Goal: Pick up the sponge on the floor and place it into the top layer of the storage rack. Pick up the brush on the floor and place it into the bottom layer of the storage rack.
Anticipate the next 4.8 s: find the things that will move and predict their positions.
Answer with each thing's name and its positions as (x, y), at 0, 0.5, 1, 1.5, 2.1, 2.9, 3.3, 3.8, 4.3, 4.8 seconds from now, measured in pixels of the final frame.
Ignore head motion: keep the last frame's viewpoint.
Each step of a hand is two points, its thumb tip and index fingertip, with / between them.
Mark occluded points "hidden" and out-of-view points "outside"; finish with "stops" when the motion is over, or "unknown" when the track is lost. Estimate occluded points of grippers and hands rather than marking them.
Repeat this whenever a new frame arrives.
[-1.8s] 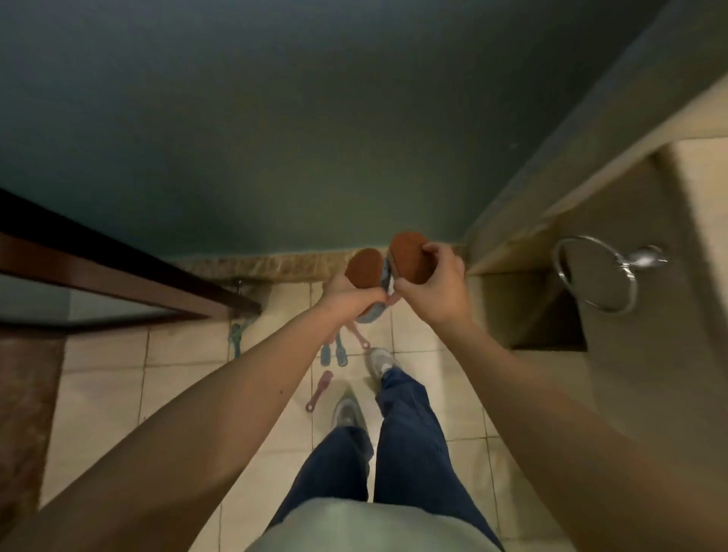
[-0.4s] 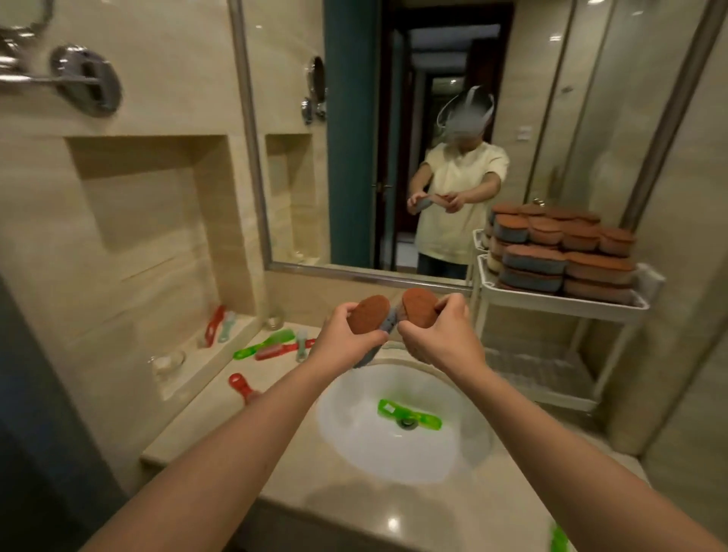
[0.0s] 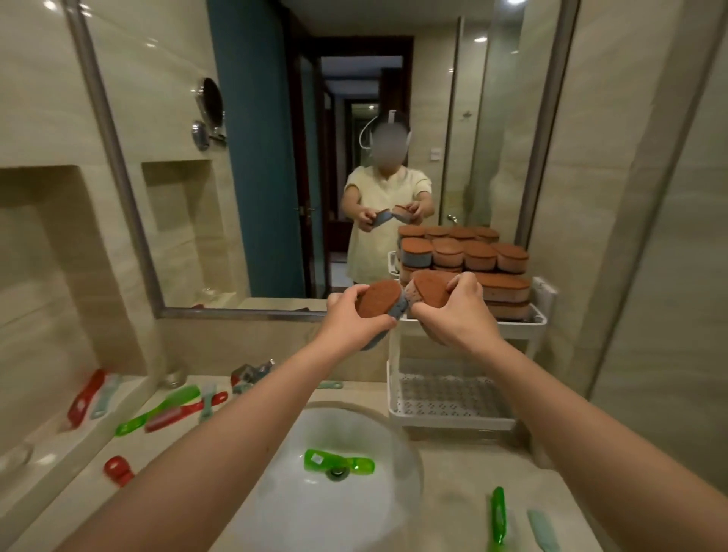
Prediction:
blue sponge with brown top: (381, 304) (447, 263) (454, 262) (455, 266) (458, 264) hidden hidden hidden hidden hidden
pink sponge with brown top: (429, 293) (491, 256) (496, 261) (494, 267) (510, 266) hidden hidden hidden hidden hidden
left hand: (397, 316)/(370, 286) (447, 274)/(436, 240) (449, 267)/(450, 244) (443, 272)/(452, 251) (393, 282)/(401, 256) outside/(97, 521) outside unknown
right hand: (413, 304)/(446, 289) (479, 269)/(495, 247) (498, 271)/(489, 250) (496, 272)/(486, 258) (429, 275)/(417, 254) (157, 495)/(145, 472) outside unknown

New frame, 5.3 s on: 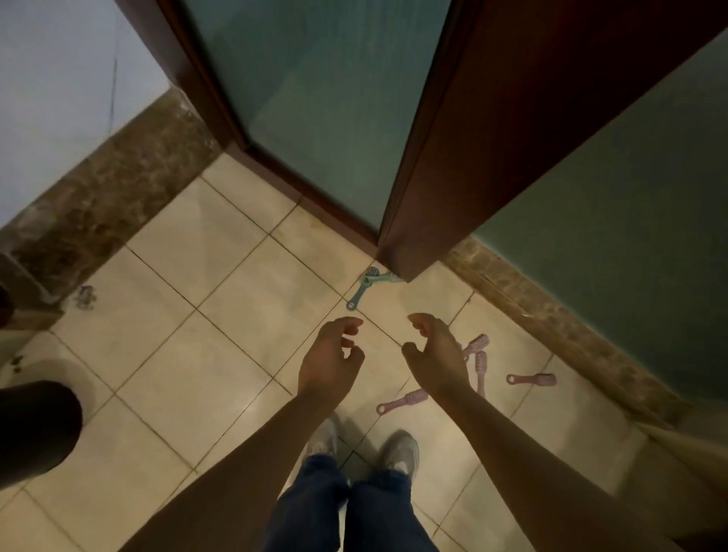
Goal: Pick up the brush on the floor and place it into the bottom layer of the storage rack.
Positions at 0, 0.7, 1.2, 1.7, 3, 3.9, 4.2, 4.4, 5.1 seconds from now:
blue scrub brush: (362, 289) (365, 285) (372, 291) (379, 299) (433, 325) hidden hidden hidden hidden
pale green scrub brush: (384, 278) (384, 278) (395, 295) (407, 307) (456, 336) hidden hidden hidden hidden
left hand: (359, 348)/(360, 321) (362, 297)/(356, 283) (363, 298)/(357, 293) (372, 304)/(371, 300) (429, 326)/(423, 332) unknown
right hand: (406, 340)/(408, 315) (377, 291)/(378, 268) (385, 299)/(381, 289) (400, 312)/(397, 315) (455, 341)/(443, 342) unknown

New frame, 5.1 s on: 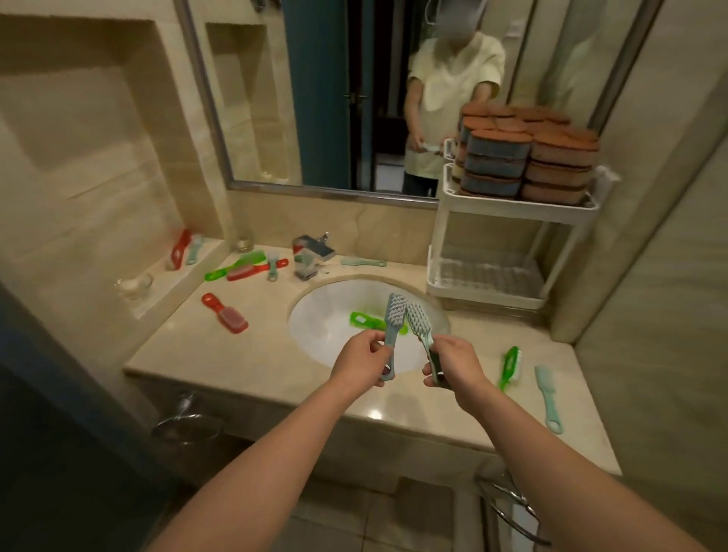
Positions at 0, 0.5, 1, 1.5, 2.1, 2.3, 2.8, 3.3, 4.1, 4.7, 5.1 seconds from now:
blue scrub brush: (392, 331) (446, 292) (464, 272) (457, 272) (453, 271) (445, 270) (439, 266) (441, 273) (441, 273) hidden hidden
pale green scrub brush: (425, 336) (472, 305) (484, 280) (468, 279) (465, 276) (457, 275) (451, 269) (452, 275) (452, 275) hidden hidden
left hand: (387, 345)/(391, 339) (433, 299)/(439, 284) (458, 279)/(468, 273) (463, 275)/(463, 279) (470, 279)/(461, 273) (467, 283)/(453, 271) (464, 288)/(444, 263) (451, 282)/(454, 269) (287, 375)/(293, 361) outside outside
right hand: (435, 349)/(419, 349) (470, 309)/(466, 298) (492, 276)/(485, 267) (480, 277)/(471, 271) (473, 270)/(466, 268) (466, 272)/(456, 273) (463, 273)/(451, 274) (464, 265)/(456, 256) (314, 355)/(306, 349) outside outside

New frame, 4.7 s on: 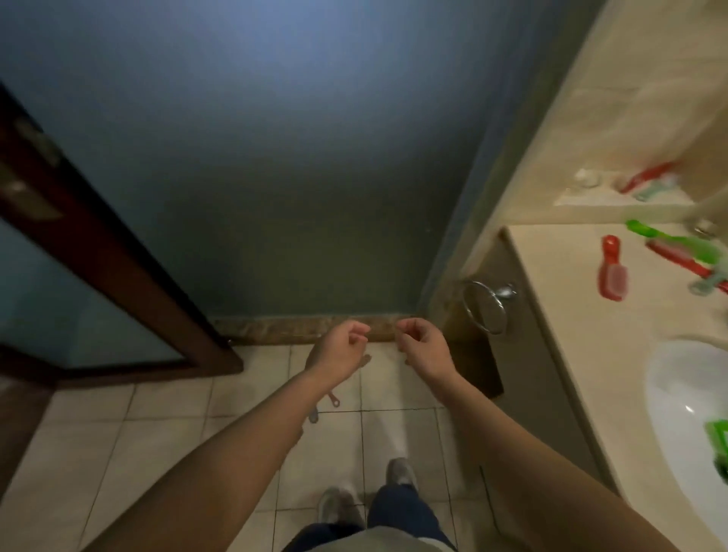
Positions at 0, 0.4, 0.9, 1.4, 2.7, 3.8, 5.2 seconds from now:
teal-blue scrub brush: hidden hidden (293, 385) (293, 385) (299, 401) (372, 313) outside
dark teal scrub brush: hidden (311, 404) (311, 404) (311, 404) (313, 402) (389, 319) outside
left hand: (362, 336)/(371, 330) (285, 343)/(291, 336) (281, 372)/(284, 364) (294, 410)/(288, 404) (300, 408)/(293, 408) (378, 288)/(385, 287) outside
right hand: (397, 334)/(393, 329) (332, 330)/(325, 323) (315, 359)/(313, 350) (304, 404)/(311, 399) (316, 399)/(315, 400) (394, 299)/(397, 291) outside

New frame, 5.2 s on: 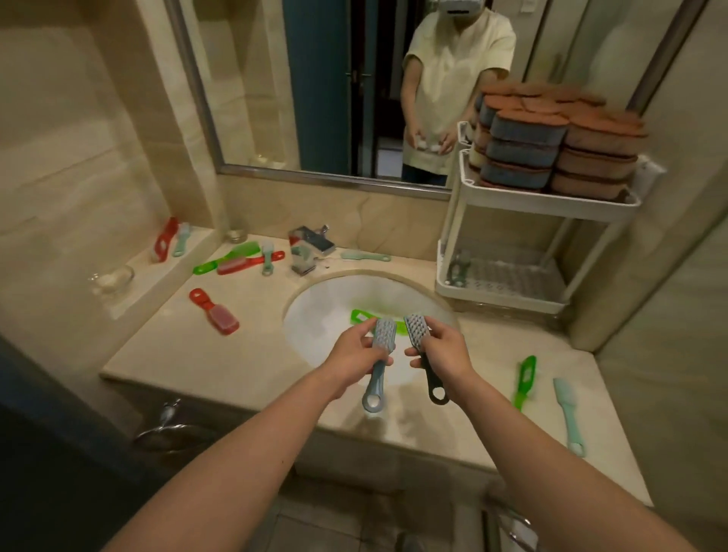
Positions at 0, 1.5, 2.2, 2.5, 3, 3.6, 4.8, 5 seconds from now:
teal-blue scrub brush: (380, 359) (478, 266) (472, 267) (473, 270) (473, 270) (473, 270) hidden hidden
dark teal scrub brush: (425, 356) (495, 277) (485, 277) (484, 276) (486, 273) (486, 273) hidden hidden
left hand: (389, 357)/(378, 316) (484, 268)/(485, 263) (479, 281)/(483, 277) (479, 291)/(484, 275) (454, 286)/(464, 271) (321, 351)/(328, 333) outside outside
right hand: (424, 345)/(416, 320) (504, 263)/(495, 265) (496, 258)/(485, 260) (500, 266)/(491, 266) (479, 277)/(474, 268) (350, 335)/(342, 329) outside outside

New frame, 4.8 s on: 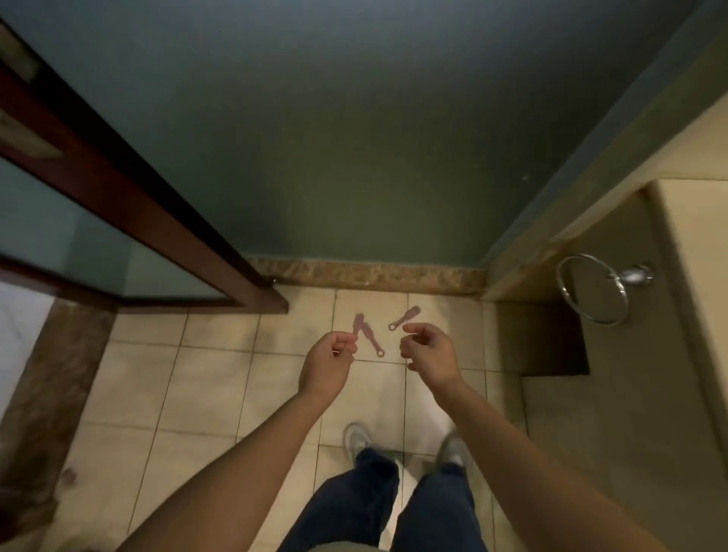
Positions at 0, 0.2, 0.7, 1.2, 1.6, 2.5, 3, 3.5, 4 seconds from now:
pink scrub brush: hidden hidden (330, 378) (330, 378) (333, 378) (346, 340) (351, 337) (368, 311) (394, 311)
pink scrub brush: (372, 338) (372, 338) (372, 338) (372, 338) (372, 338) (370, 337) (369, 345) (385, 326) (430, 325)
left hand: (347, 352)/(358, 340) (328, 361)/(335, 350) (329, 386)/(328, 376) (339, 387)/(331, 378) (339, 386)/(330, 377) (352, 341)/(347, 338) (355, 337)/(354, 342) (364, 317)/(368, 319) (391, 318)/(403, 311)
right hand: (405, 345)/(402, 332) (376, 343)/(372, 331) (351, 370)/(347, 364) (351, 377)/(346, 372) (347, 374)/(342, 373) (373, 343)/(376, 333) (367, 348)/(367, 350) (384, 330)/(382, 331) (439, 306)/(422, 317)

